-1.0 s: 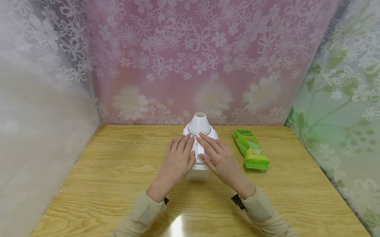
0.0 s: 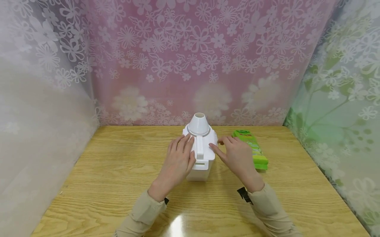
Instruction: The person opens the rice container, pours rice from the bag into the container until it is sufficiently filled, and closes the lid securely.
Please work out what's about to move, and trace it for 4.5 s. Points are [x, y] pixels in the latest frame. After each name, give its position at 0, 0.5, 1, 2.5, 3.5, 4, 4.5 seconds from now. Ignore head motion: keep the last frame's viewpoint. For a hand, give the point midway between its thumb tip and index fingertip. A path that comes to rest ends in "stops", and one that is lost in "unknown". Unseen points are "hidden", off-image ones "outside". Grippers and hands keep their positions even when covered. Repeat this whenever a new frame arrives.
left hand: [197, 145] [197, 145] [197, 145] [198, 145] [198, 145] [198, 145] [205, 150]
right hand: [219, 145] [219, 148] [219, 146] [219, 148] [217, 142] [215, 125] [212, 126]

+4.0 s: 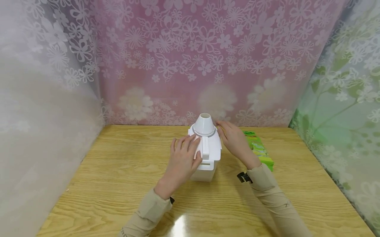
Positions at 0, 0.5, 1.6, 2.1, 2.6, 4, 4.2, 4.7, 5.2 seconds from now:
left hand: [203, 145] [211, 150] [207, 152] [204, 148] [195, 142] [189, 140] [187, 140] [183, 148] [187, 146]
right hand: [220, 126] [218, 126] [228, 128] [231, 132] [236, 139] [230, 146] stops

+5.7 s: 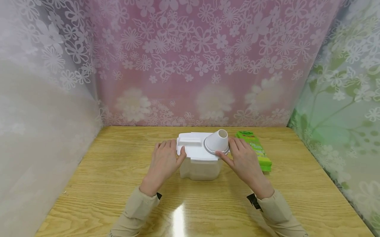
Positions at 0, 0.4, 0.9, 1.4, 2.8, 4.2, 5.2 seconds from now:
left hand: [184, 148] [184, 150] [185, 147] [189, 140] [207, 146] [203, 149] unknown
right hand: [226, 146] [226, 147] [227, 147] [228, 146] [233, 152] [224, 152] unknown

